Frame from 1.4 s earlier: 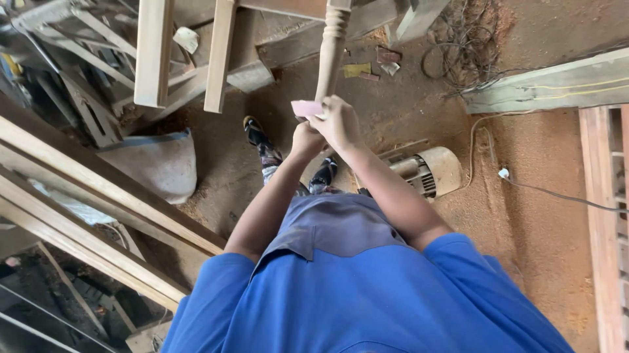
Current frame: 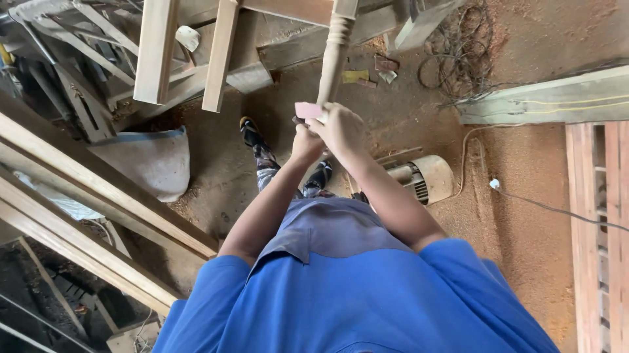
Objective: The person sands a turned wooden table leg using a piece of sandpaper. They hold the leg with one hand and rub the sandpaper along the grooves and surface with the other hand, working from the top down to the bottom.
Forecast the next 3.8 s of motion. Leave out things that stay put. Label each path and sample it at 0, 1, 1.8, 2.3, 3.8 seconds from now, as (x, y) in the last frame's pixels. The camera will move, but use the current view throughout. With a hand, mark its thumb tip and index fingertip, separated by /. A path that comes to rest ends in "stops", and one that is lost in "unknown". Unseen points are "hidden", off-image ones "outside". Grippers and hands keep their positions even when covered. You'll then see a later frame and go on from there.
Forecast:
pink sandpaper piece: (310, 111) (313, 101) (329, 107) (328, 110) (339, 114)
right hand: (311, 121)/(321, 116) (307, 112)/(326, 101) (313, 119)/(323, 118) (312, 127)/(325, 123) (333, 124)/(331, 129)

